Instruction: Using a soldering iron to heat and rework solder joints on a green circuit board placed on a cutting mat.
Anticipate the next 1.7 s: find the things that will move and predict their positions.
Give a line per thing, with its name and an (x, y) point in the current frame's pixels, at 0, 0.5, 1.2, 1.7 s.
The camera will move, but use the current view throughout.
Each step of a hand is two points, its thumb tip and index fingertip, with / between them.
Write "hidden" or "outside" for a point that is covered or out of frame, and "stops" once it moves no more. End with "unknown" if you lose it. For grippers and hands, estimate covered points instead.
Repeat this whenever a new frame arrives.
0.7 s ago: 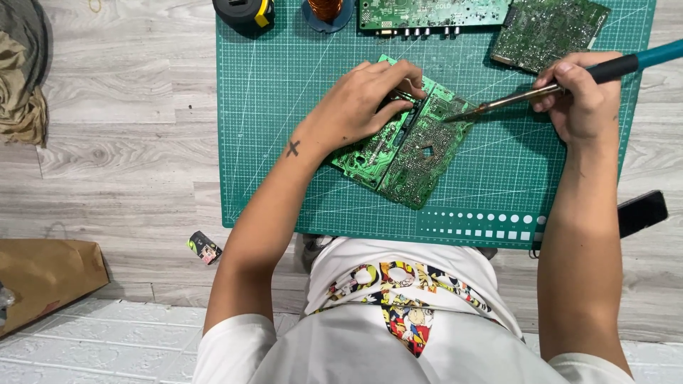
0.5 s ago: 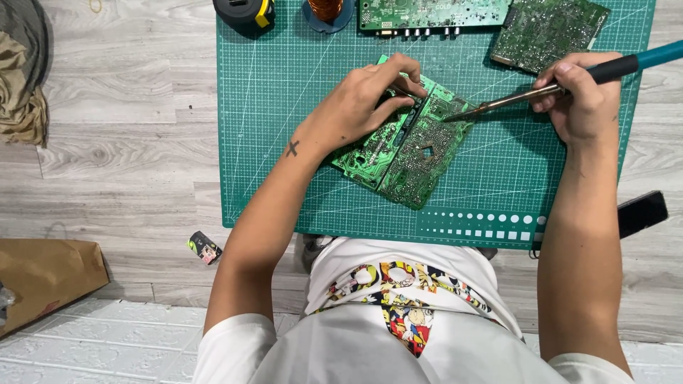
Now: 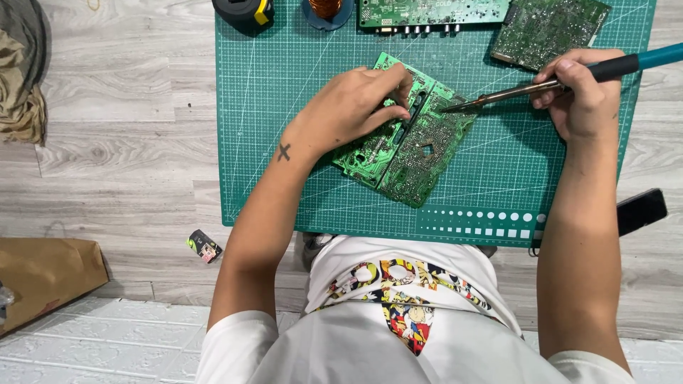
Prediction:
two-tone green circuit board with cutouts: (403, 131) (403, 131) (404, 132) (389, 105)
left hand: (409, 117)/(400, 99) (411, 120)/(405, 105) (415, 119)/(419, 111) (390, 123)/(433, 108)

